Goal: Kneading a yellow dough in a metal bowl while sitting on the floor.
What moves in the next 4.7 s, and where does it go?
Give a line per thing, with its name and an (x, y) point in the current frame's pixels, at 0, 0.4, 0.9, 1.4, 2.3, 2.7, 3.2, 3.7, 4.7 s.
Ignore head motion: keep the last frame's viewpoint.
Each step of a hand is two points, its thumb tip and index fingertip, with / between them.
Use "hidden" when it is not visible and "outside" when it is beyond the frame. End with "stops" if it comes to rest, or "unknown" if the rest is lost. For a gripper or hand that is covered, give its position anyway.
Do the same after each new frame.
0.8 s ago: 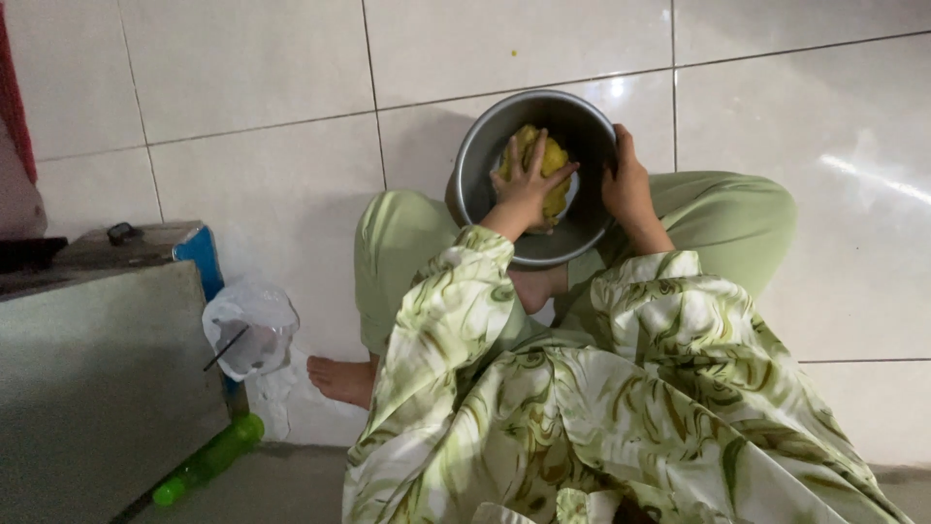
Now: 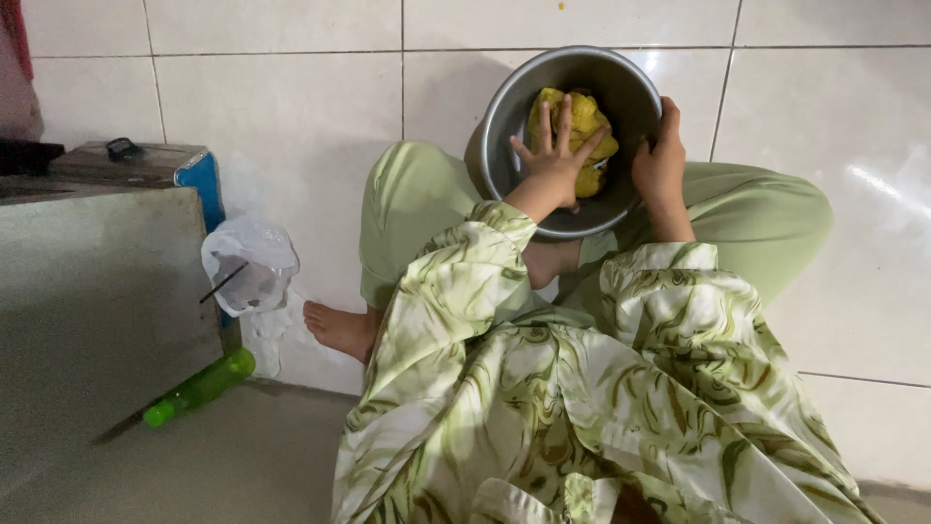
yellow dough: (570, 140) (576, 125) (578, 129) (579, 134) (567, 134) (561, 135) (553, 147) (560, 161) (564, 155)
round metal bowl: (572, 141) (570, 136) (574, 143) (574, 143) (574, 143) (574, 143) (587, 141) (591, 138) (596, 136)
left hand: (572, 210)/(603, 126) (600, 159)/(610, 110) (562, 110)/(541, 96) (526, 95)/(534, 90) (553, 124)/(523, 114) (558, 147)/(547, 112) (505, 127)/(510, 78) (519, 117)/(518, 81) (528, 113)/(520, 75)
right hand: (648, 147)/(662, 99) (649, 140)/(664, 95) (578, 126)/(610, 117) (549, 181)/(561, 157) (572, 140)/(601, 134) (554, 173)/(580, 148) (539, 192)/(553, 136) (555, 192)/(563, 131) (552, 199)/(544, 134)

